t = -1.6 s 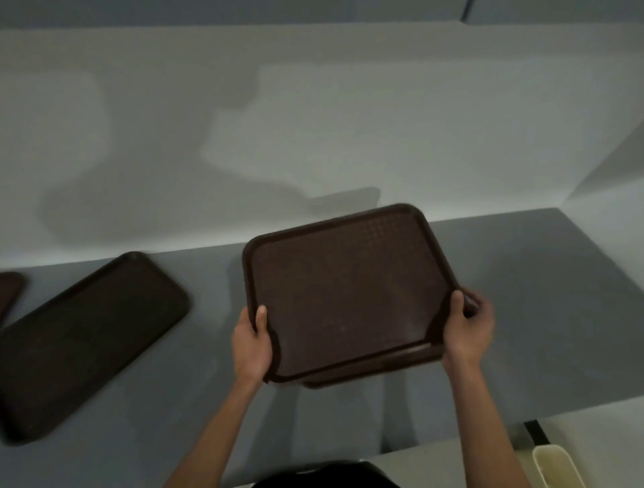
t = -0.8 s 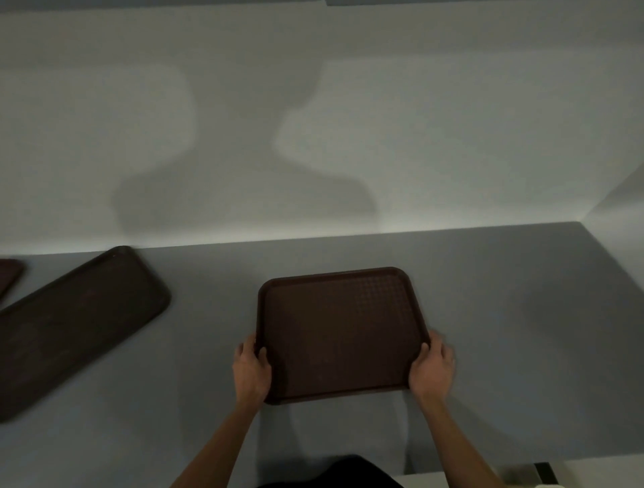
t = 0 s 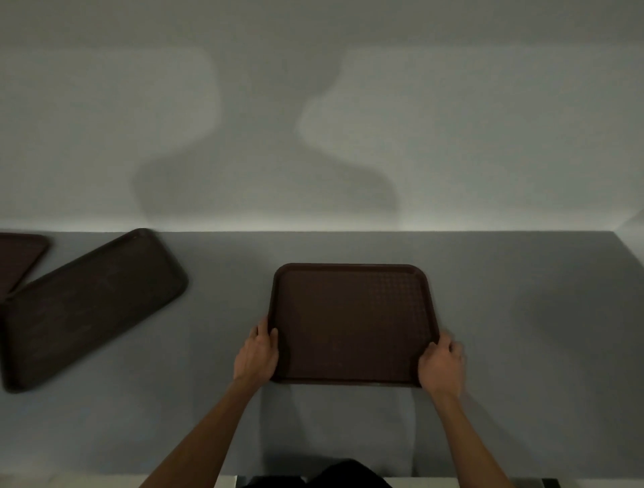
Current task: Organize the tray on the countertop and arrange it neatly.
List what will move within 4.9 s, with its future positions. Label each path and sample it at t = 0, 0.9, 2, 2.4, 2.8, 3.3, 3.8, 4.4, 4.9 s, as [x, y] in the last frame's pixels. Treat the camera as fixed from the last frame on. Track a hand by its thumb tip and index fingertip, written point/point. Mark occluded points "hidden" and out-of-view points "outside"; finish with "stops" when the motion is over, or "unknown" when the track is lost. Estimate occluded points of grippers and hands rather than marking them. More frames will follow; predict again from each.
reddish-brown plastic tray: [352, 323] [367, 322] [367, 322] [367, 322] [367, 322] hidden hidden hidden hidden
dark brown plastic tray: [89, 306] [89, 306] [79, 305] [155, 290] [303, 315] [351, 321] [350, 322] [419, 312] [419, 312]
left hand: [273, 330]/[265, 317] [39, 342]/[34, 335] outside [66, 307]/[59, 316] [218, 324]/[214, 322] [266, 334]/[266, 323] [265, 330]/[262, 306] [63, 357]/[64, 349] outside
right hand: [433, 357]/[442, 345] [190, 313]/[194, 302] [174, 275]/[181, 279] [252, 281]/[261, 280] [397, 323]/[406, 320] [438, 340]/[447, 336] [433, 344]/[443, 331] [218, 302]/[222, 296] outside

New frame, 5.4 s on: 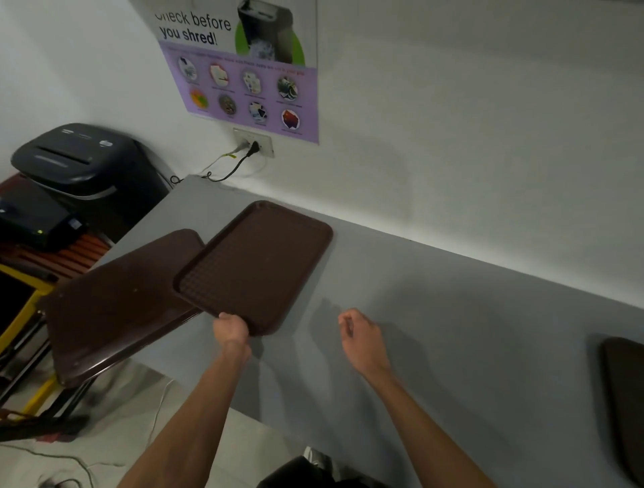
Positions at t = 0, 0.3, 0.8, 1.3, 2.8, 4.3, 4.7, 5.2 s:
reddish-brown plastic tray: [256, 265] [261, 280] [371, 297] [538, 364] outside stops
glossy reddish-brown plastic tray: [123, 305] [123, 305] [123, 305] [123, 305] [123, 305] [144, 299] [175, 300] [312, 297]
left hand: [224, 316]/[231, 320] [205, 329]/[214, 337] [294, 300]/[298, 307] [496, 349]/[488, 351] [592, 410]/[583, 388] [53, 348]/[68, 358] [54, 334]/[85, 349] [195, 300]/[219, 307]
right hand: [343, 321]/[344, 324] [369, 297]/[373, 291] [506, 295]/[502, 286] outside outside [198, 302]/[202, 283] [243, 287]/[259, 284] [413, 301]/[393, 304]

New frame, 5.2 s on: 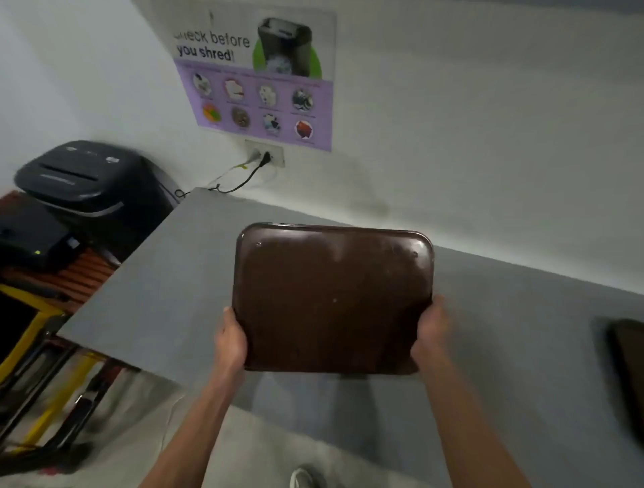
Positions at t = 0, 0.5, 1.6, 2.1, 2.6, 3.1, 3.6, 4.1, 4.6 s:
glossy reddish-brown plastic tray: [333, 300] outside outside outside outside outside outside outside outside
left hand: [225, 307]/[244, 314] [431, 316]/[448, 312] [615, 374]/[619, 362] outside/[638, 367] outside/[642, 386] [628, 409]/[611, 385] [612, 363]/[592, 341] [621, 360]/[603, 340] [619, 366]/[612, 341]
right hand: [435, 296]/[415, 301] outside outside outside outside outside outside outside outside

